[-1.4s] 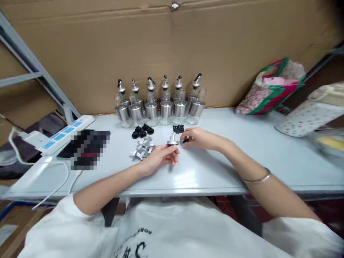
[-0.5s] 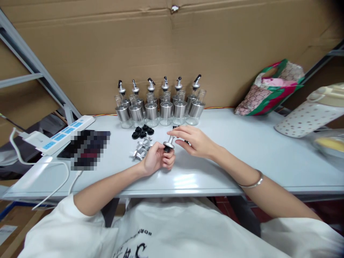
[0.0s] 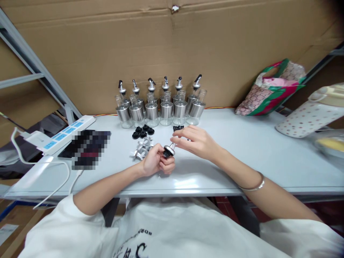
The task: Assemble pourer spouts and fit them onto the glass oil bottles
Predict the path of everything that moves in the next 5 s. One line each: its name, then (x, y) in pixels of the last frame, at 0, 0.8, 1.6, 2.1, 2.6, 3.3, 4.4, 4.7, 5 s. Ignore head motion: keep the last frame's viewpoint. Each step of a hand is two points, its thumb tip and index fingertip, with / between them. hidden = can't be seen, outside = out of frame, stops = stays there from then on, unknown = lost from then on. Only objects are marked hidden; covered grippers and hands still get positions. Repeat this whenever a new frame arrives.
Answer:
silver metal spout: (170, 148) (176, 132) (180, 136) (177, 135) (175, 136) (174, 135) (172, 139) stops
black ribbed stopper: (167, 153) (172, 132) (174, 133) (171, 135) (169, 137) (168, 135) (166, 140) stops
left hand: (168, 148)/(161, 160) (169, 130)/(170, 129) (165, 133)/(166, 133) (164, 139)/(165, 138) (160, 140)/(161, 142) (164, 138)/(164, 136) (168, 145)/(168, 141) (165, 145)/(167, 142) (167, 143)/(167, 138)
right hand: (177, 141)/(173, 142) (181, 138)/(178, 134) (181, 140)/(183, 141) (181, 137)/(176, 134) (179, 138)/(175, 135) (181, 137)/(177, 134) (181, 141)/(174, 134) stops

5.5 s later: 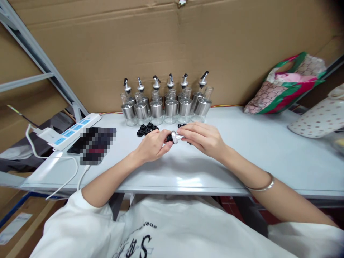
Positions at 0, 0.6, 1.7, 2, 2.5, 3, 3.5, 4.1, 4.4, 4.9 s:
silver metal spout: (176, 137) (177, 138) (181, 144) (177, 141) (178, 146) (177, 147) (177, 151) (178, 151) (174, 146) (176, 143)
black ribbed stopper: (169, 138) (170, 140) (175, 145) (171, 142) (169, 146) (169, 147) (171, 150) (172, 149) (170, 145) (171, 142)
left hand: (172, 143)/(172, 139) (170, 142)/(167, 145) (179, 147)/(169, 152) (174, 144)/(167, 146) (173, 155)/(170, 143) (170, 150)/(171, 143) (175, 155)/(165, 150) (175, 153)/(166, 151) (171, 142)/(163, 148) (171, 138)/(162, 146)
right hand: (183, 139)/(176, 135) (180, 141)/(178, 137) (181, 136)/(197, 148) (181, 139)/(191, 148) (177, 138)/(197, 153) (175, 141)/(189, 157) (173, 144)/(182, 157) (175, 141)/(189, 158) (175, 144)/(187, 155) (171, 148)/(186, 150)

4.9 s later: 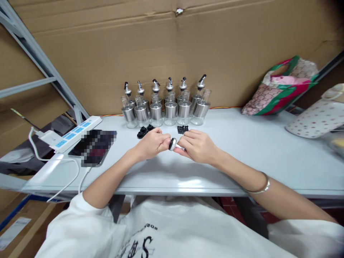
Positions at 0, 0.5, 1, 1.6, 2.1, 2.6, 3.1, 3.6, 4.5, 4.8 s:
silver metal spout: (175, 145) (175, 142) (179, 140) (177, 141) (176, 140) (177, 138) (176, 141) (182, 141) (181, 139) (179, 138)
left hand: (171, 139)/(162, 148) (171, 141)/(165, 145) (174, 145)/(170, 140) (171, 143)/(171, 139) (167, 140)/(166, 139) (170, 140)/(168, 141) (166, 139)/(171, 137) (172, 148)/(171, 141) (173, 145)/(171, 138) (171, 142)/(171, 136)
right hand: (171, 149)/(186, 151) (175, 148)/(181, 144) (180, 143)/(179, 142) (175, 147)/(182, 150) (174, 145)/(181, 145) (178, 142)/(180, 141) (182, 144)/(183, 153) (186, 135)/(192, 147) (187, 129)/(189, 148) (185, 134)/(187, 145)

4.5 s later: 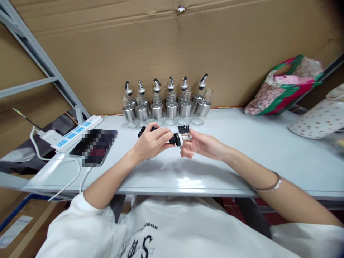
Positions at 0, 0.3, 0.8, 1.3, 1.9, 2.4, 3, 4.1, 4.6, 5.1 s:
silver metal spout: (182, 139) (181, 138) (178, 138) (176, 137) (186, 127) (183, 130) (178, 135) (177, 136) (176, 137) (172, 146)
black ribbed stopper: (175, 140) (173, 138) (171, 136) (169, 137) (149, 117) (147, 127) (147, 128) (149, 127) (148, 128) hidden
left hand: (174, 145)/(172, 138) (173, 142)/(173, 136) (170, 138)/(171, 133) (168, 139)/(168, 134) (149, 120)/(148, 115) (144, 127)/(148, 124) (143, 128)/(148, 126) (146, 128)/(148, 132) (143, 127)/(147, 127) (146, 129)/(150, 129)
right hand: (189, 129)/(190, 147) (187, 134)/(188, 144) (183, 140)/(179, 144) (179, 142)/(176, 140) (192, 128)/(186, 127) (189, 132)/(182, 130) (185, 136)/(178, 134) (184, 136)/(178, 135) (183, 138)/(178, 136) (175, 150)/(174, 147)

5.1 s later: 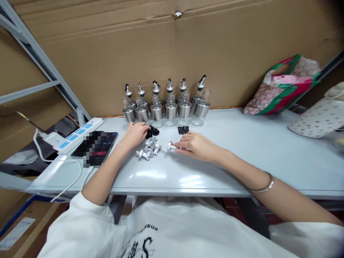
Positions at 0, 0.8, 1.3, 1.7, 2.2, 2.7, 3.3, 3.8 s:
silver metal spout: (171, 147) (161, 146) hidden hidden hidden (159, 150) stops
left hand: (146, 130)/(150, 131) (160, 160)/(162, 142) (159, 153)/(160, 145) (158, 148)/(161, 146) (158, 148)/(161, 141) (158, 149)/(160, 142) (155, 142)/(158, 133) (158, 152)/(160, 145)
right hand: (175, 151)/(174, 148) (163, 152)/(164, 147) (167, 154)/(163, 148) (167, 155)/(164, 152) (167, 156)/(164, 153) (167, 156)/(163, 151) (167, 152)/(164, 148) (167, 150)/(164, 144)

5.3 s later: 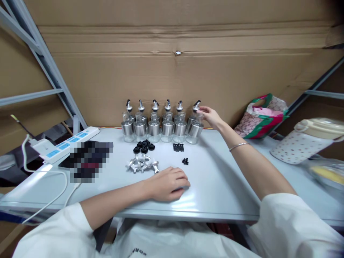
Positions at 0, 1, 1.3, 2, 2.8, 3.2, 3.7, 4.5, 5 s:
glass bottle with steel sleeve: (192, 123) (176, 173) (175, 184) (175, 189) (180, 200) (180, 200) (180, 196) (181, 183) (208, 130)
assembled pourer with black lever: (197, 106) (177, 145) (173, 147) (171, 162) (172, 162) (174, 162) (204, 183) (222, 148) (234, 104)
left hand: (183, 191)/(188, 189) (187, 196)/(185, 170) (180, 214)/(189, 200) (182, 211)/(185, 193) (183, 223)/(183, 208) (185, 225)/(182, 206) (182, 227)/(194, 201) (183, 216)/(191, 193) (181, 184)/(188, 182)
right hand: (195, 112)/(197, 110) (178, 156)/(168, 155) (175, 156)/(164, 156) (173, 172)/(160, 160) (179, 165)/(168, 178) (186, 167)/(171, 180) (191, 190)/(182, 174) (221, 159)/(201, 143) (222, 106)/(228, 103)

